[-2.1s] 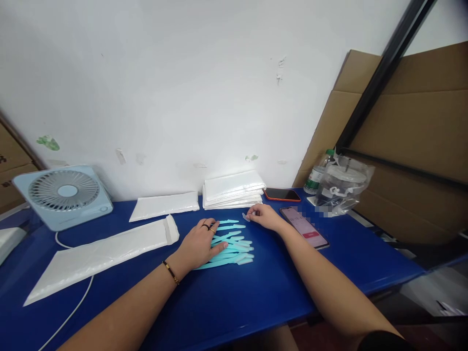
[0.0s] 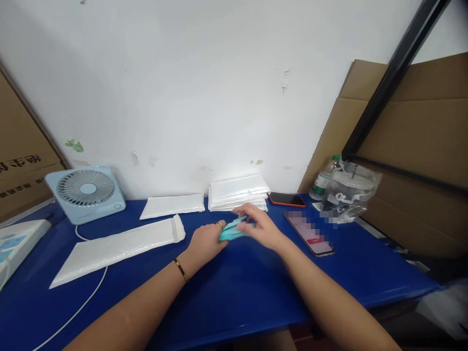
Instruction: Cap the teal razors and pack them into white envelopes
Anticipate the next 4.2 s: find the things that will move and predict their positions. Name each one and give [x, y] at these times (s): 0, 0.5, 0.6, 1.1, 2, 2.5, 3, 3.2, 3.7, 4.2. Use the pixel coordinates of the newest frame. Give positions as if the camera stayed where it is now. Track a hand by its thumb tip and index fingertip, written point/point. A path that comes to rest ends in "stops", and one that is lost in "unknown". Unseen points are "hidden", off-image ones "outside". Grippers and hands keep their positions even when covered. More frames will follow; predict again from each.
white padded envelope: [119, 248] [119, 248] [119, 248] [119, 248] [182, 233] [193, 240] [192, 244] [196, 242] [210, 254] [203, 264]
bunch of teal razors: [229, 231] [225, 239] [226, 238] [228, 242] [233, 228] [236, 239] [235, 245] [235, 247] hidden hidden
left hand: [227, 240]/[225, 235] [221, 239]/[223, 236] [220, 239]/[222, 235] [221, 239]/[222, 242] [204, 241]/[211, 225] [222, 243]/[224, 233] [226, 246]/[228, 235] [225, 256]/[231, 243] [225, 313]/[233, 289] [232, 342]/[236, 308]
right hand: [237, 228]/[231, 217] [235, 246]/[229, 229] [236, 242]/[233, 235] [232, 245]/[230, 240] [247, 230]/[246, 229] [243, 240]/[227, 210] [230, 222]/[223, 206] [234, 221]/[225, 215] [247, 287]/[223, 253] [227, 281]/[213, 257]

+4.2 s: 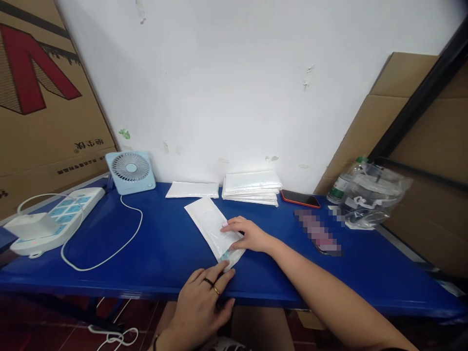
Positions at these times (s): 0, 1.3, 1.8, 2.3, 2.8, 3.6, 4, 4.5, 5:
white padded envelope: [213, 229] [213, 231] [204, 220] [199, 185] [188, 185] [195, 182] stops
white padded envelope: [252, 180] [252, 180] [252, 180] [252, 180] [252, 180] [247, 180] [239, 170] [219, 208] [210, 192]
left hand: [230, 296]/[236, 272] [227, 271]/[225, 253] [216, 239]/[211, 250] [175, 219]/[182, 227] [183, 227]/[192, 236] [197, 232]/[201, 241] [214, 212]/[218, 208] [200, 185]/[194, 178] [203, 165]/[190, 151]
right hand: [231, 253]/[221, 232] [246, 250]/[240, 239] [228, 242]/[223, 230] [224, 190]/[224, 191] [196, 194]/[195, 183] [269, 184]/[258, 177] [263, 178]/[256, 173] [258, 238]/[249, 208] [239, 238]/[239, 211]

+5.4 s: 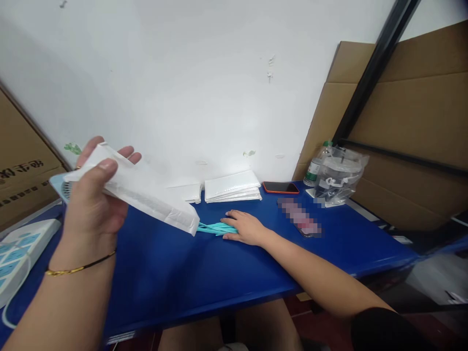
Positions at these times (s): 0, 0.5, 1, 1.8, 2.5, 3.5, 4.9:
white padded envelope: [139, 190] [166, 184] [153, 217] stops
bunch of teal razors: [218, 229] [210, 234] [233, 228] [220, 224] stops
left hand: [118, 161]/[108, 140] [181, 199]/[171, 161] [218, 243]/[218, 215] [220, 225]/[218, 228] [221, 226]/[216, 228] [213, 222]/[210, 222] [220, 224]/[215, 225]
right hand: [225, 238]/[220, 220] [226, 237]/[220, 220] [258, 238]/[246, 207] [236, 225]/[236, 221] [239, 224]/[240, 223] [242, 217]/[244, 215] [248, 227]/[247, 222]

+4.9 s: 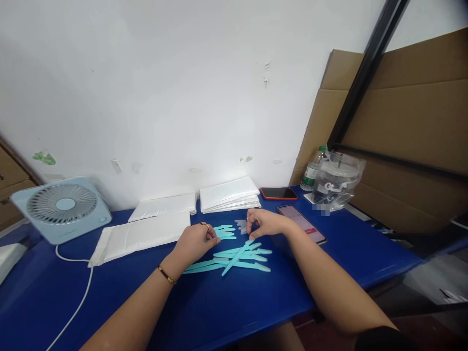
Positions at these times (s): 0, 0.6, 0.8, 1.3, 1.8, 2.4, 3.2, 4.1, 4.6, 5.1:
teal razor: hidden [212, 270] [212, 270] [212, 270] [212, 270] [212, 270] [212, 270] [212, 270] [212, 270] [223, 250]
left hand: [220, 239]/[214, 240] [219, 239]/[216, 244] [211, 237]/[208, 240] [223, 246]/[219, 252] [221, 245]/[217, 245] [208, 235]/[206, 240] [224, 245]/[216, 253] [209, 256]/[207, 259] [215, 240]/[213, 237] [216, 254]/[214, 255]
right hand: [250, 240]/[248, 234] [242, 237]/[243, 233] [245, 230]/[246, 226] [248, 246]/[248, 241] [262, 249]/[260, 243] [249, 231]/[249, 227] [247, 238]/[247, 236] [233, 248]/[230, 242] [241, 227]/[242, 226] [236, 255]/[238, 250]

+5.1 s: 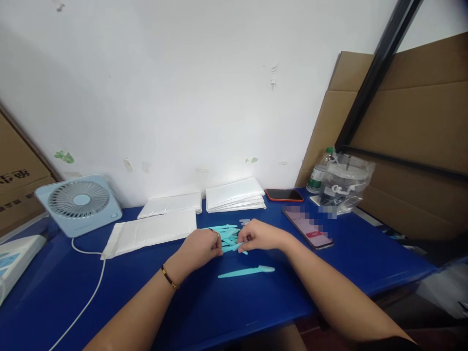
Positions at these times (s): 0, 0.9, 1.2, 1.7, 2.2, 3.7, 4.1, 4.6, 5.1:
bunch of teal razors: [227, 239] [227, 239] [227, 239] [227, 239] [227, 239] [227, 241] [230, 248] [226, 252] [226, 252]
teal razor: [246, 271] [232, 235] [230, 234] [220, 217] [219, 218] [227, 218] [221, 221] stops
clear razor cap: [267, 268] [247, 225] [245, 225] [254, 206] [248, 212] hidden hidden hidden hidden
left hand: [221, 252]/[219, 253] [227, 241]/[222, 245] [226, 239]/[220, 245] [214, 218]/[214, 227] [213, 220]/[213, 225] [232, 255]/[230, 234] [228, 238]/[228, 235] [218, 230]/[216, 234] [218, 226]/[217, 228]
right hand: [241, 253]/[243, 249] [249, 228]/[243, 222] [249, 231]/[244, 227] [254, 206]/[252, 204] [248, 208]/[247, 211] [240, 217]/[239, 215] [245, 223]/[243, 220] [249, 221]/[249, 223] [242, 222]/[241, 226]

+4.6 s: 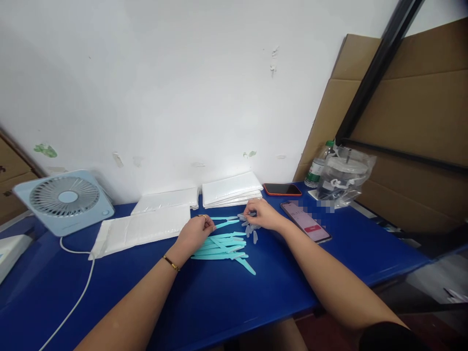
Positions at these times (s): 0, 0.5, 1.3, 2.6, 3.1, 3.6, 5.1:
left hand: [215, 227]/[212, 230] [215, 222]/[214, 225] [220, 235]/[218, 237] [222, 254]/[220, 248] [215, 226]/[216, 234] [214, 226]/[214, 239] [220, 237]/[216, 240]
right hand: [247, 217]/[246, 219] [239, 218]/[239, 222] [245, 234]/[245, 232] [255, 241]/[254, 237] [247, 217]/[246, 219] [241, 221]/[239, 222] [255, 227]/[253, 226]

